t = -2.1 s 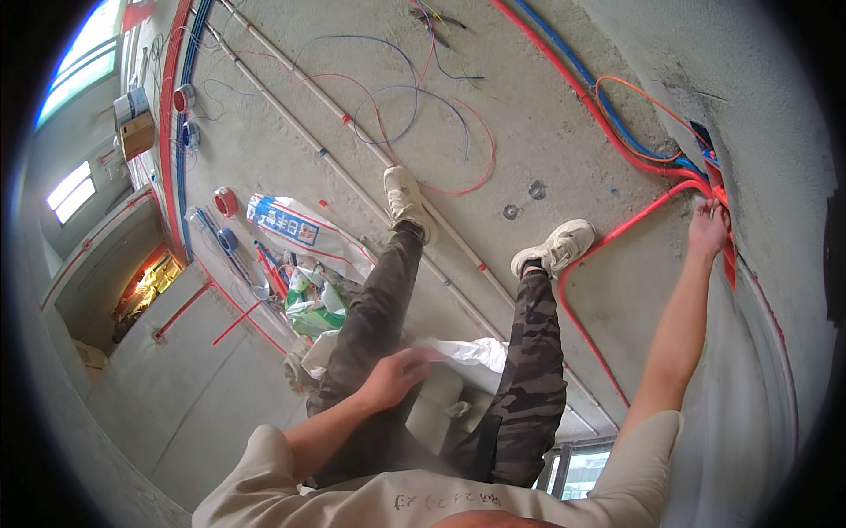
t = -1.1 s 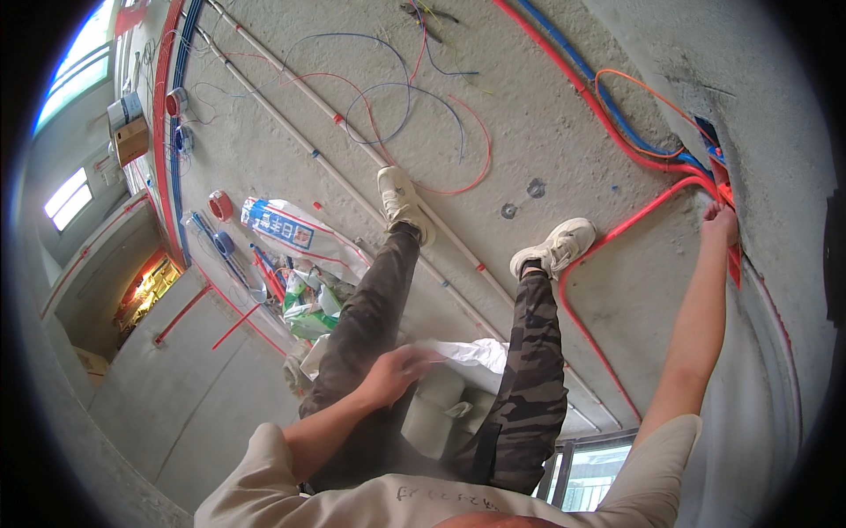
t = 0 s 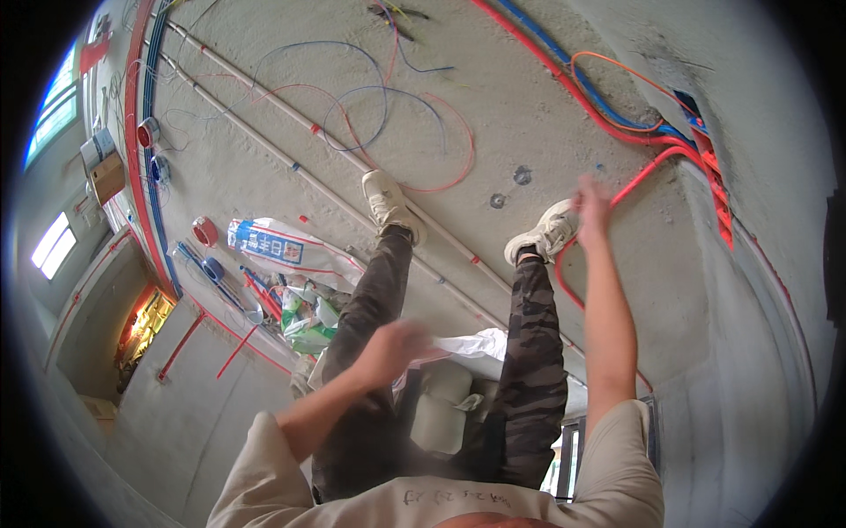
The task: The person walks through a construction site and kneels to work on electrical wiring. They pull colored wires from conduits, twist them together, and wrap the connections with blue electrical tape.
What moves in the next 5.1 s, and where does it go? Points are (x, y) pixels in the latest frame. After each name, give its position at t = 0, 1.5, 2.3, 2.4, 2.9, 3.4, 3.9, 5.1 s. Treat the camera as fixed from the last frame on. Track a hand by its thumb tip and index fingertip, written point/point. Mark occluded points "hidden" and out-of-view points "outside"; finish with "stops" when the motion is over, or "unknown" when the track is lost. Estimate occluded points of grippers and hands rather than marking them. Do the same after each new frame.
long blue wire: (377, 95) (434, 260) (683, 153) (683, 156) (680, 143) (675, 141) (661, 116) (547, 146)
left hand: (428, 340)/(426, 333) (546, 282)/(563, 263) (685, 174)/(684, 168) (686, 175)/(685, 169) (689, 175)/(688, 169) (692, 165)/(698, 168) (678, 150)/(683, 149) (672, 157)/(674, 156)
right hand: (586, 176)/(582, 186) (574, 279)/(577, 276) (704, 179)/(703, 169) (704, 179)/(703, 170) (704, 175)/(703, 168) (700, 171)/(700, 167) (695, 163)/(690, 157) (685, 159)/(675, 149)

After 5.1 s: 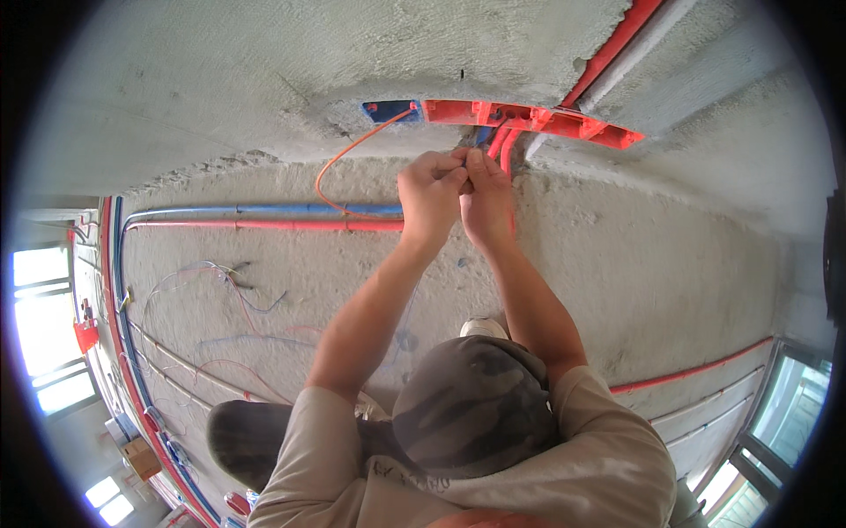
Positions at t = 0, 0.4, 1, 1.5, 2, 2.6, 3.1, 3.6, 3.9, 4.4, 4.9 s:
long blue wire: (414, 293) (463, 276) (426, 312) stops
left hand: (460, 170)/(462, 166) (468, 181)/(473, 179) outside unknown
right hand: (475, 152)/(456, 159) (488, 157)/(476, 163) (471, 316)/(477, 311) outside unknown

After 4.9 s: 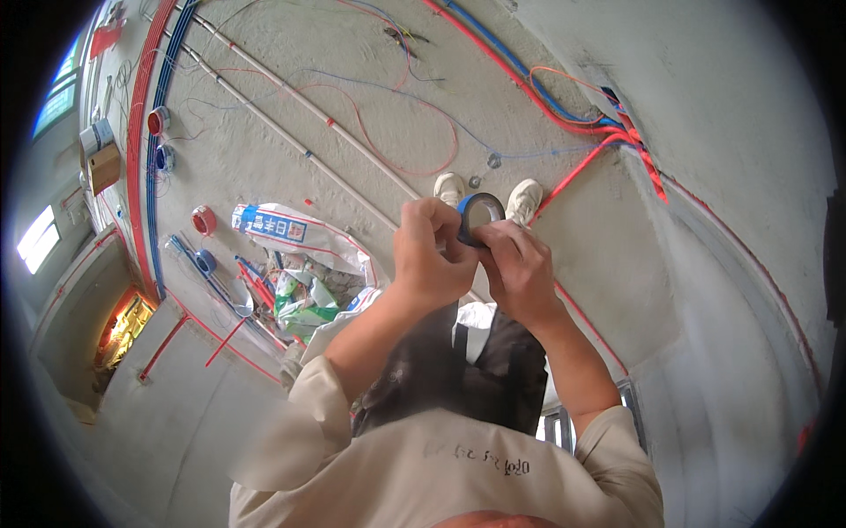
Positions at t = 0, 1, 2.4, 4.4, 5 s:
roll of blue electrical tape: (480, 219) (423, 42) (510, 119) (641, 165) (648, 169)
bunch of red, blue and yellow-green wires: (408, 70) (406, 54) (506, 134) (619, 177) (621, 174)
left hand: (456, 236)/(443, 212) (454, 157)/(451, 151) (489, 129)/(506, 119) (598, 164)/(599, 155) (600, 163)/(601, 155)
right hand: (482, 244)/(483, 229) (410, 58)/(421, 42) (511, 133)/(508, 129) (628, 177)/(628, 168) (644, 173)/(638, 167)

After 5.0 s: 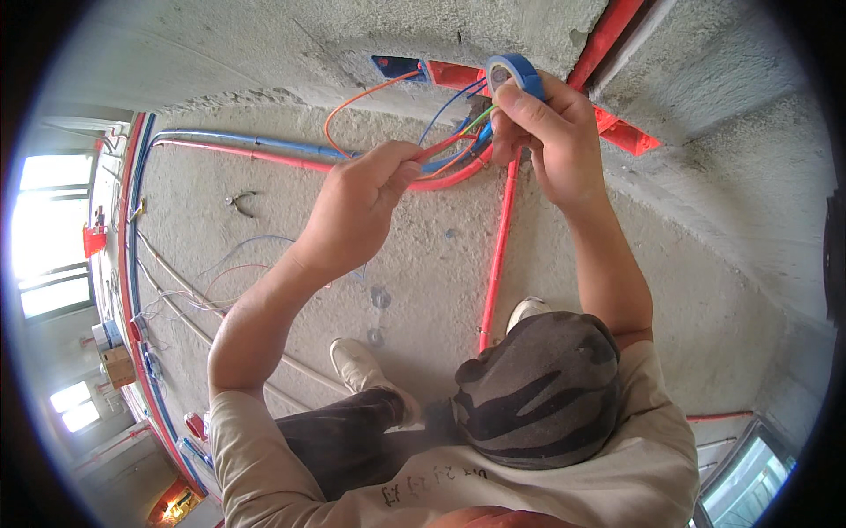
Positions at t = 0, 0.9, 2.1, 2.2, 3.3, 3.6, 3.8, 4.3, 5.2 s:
roll of blue electrical tape: (514, 79) (499, 114) (516, 129) (522, 127) (534, 132) (536, 143) (524, 157) (538, 126) (502, 117)
long blue wire: (439, 112) (439, 112) (439, 112) (439, 112) (439, 112) (439, 112) (439, 112) (439, 112) (478, 108)
bunch of red, blue and yellow-green wires: (452, 141) (458, 138) (468, 163) (468, 161) (482, 164) (484, 175) (477, 197) (448, 128) (465, 111)
left hand: (412, 168)/(416, 154) (436, 161)/(445, 148) (446, 173)/(456, 163) (447, 171)/(456, 163) (459, 174)/(469, 167) (466, 184)/(472, 179) (458, 202)/(468, 191) (437, 138)/(444, 126) (453, 115)/(453, 114)
right hand: (512, 92)/(498, 100) (490, 127)/(475, 117) (486, 164)/(488, 145) (487, 161)/(490, 141) (494, 163)/(500, 151) (497, 178)/(498, 166) (495, 193)/(493, 185) (510, 122)/(502, 122) (482, 113)/(482, 113)

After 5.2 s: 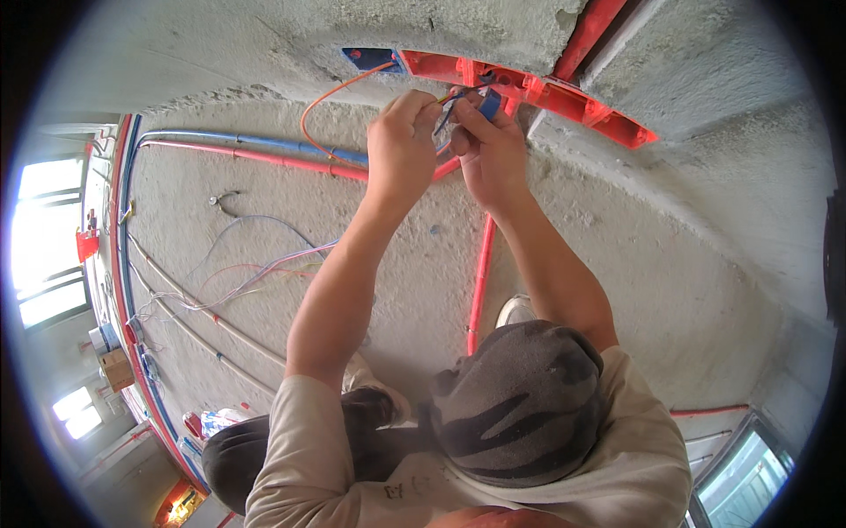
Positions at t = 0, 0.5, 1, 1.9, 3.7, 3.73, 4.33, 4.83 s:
roll of blue electrical tape: (484, 107) (478, 108) (472, 111) (453, 133) (432, 173) (434, 172) (454, 143) (457, 144)
long blue wire: (449, 100) (450, 100) (357, 221) (350, 218) (280, 230) (281, 228) (345, 222) (289, 232)
bunch of red, blue and yellow-green wires: (443, 102) (441, 105) (443, 104) (437, 113) (439, 109) (441, 108) (441, 115) (443, 124)
left hand: (430, 107)/(430, 106) (425, 118)/(432, 117) (428, 122)/(429, 103) (426, 121)/(427, 111) (430, 116)/(431, 111) (430, 116)/(431, 111) (429, 137)/(434, 126) (439, 137)/(439, 128)
right hand: (461, 104)/(461, 104) (453, 106)/(452, 101) (448, 107)/(445, 106) (460, 151)/(449, 146) (459, 172)/(455, 161) (457, 173)/(453, 159) (456, 113)/(453, 110) (455, 127)/(454, 112)

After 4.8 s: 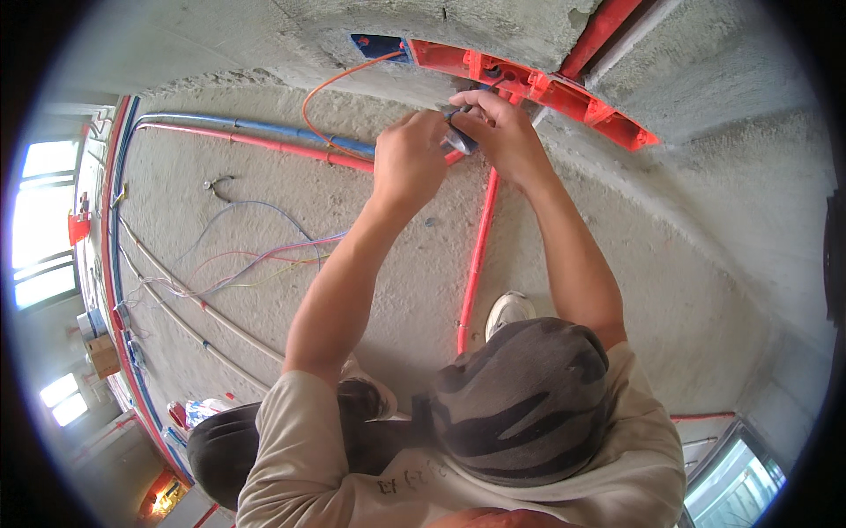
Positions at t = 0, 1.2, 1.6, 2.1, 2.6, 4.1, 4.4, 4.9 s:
roll of blue electrical tape: (459, 136) (442, 97) (441, 93) (457, 94) (473, 122) (440, 102) (444, 86) (454, 114)
bunch of red, blue and yellow-green wires: (447, 115) (455, 113) (455, 118) (453, 129) (448, 126) (378, 188) (376, 205) (358, 240)
left hand: (442, 128)/(442, 119) (447, 124)/(441, 130) (447, 122)/(437, 128) (444, 123)/(434, 131) (461, 130)/(444, 141) (460, 125)/(441, 120) (451, 131)/(448, 128) (460, 132)/(441, 129)
right hand: (458, 118)/(457, 104) (457, 117)/(451, 103) (458, 113)/(444, 100) (484, 88)/(461, 88) (475, 144)/(471, 133) (453, 96)/(447, 76) (445, 102)/(450, 64) (487, 108)/(476, 88)

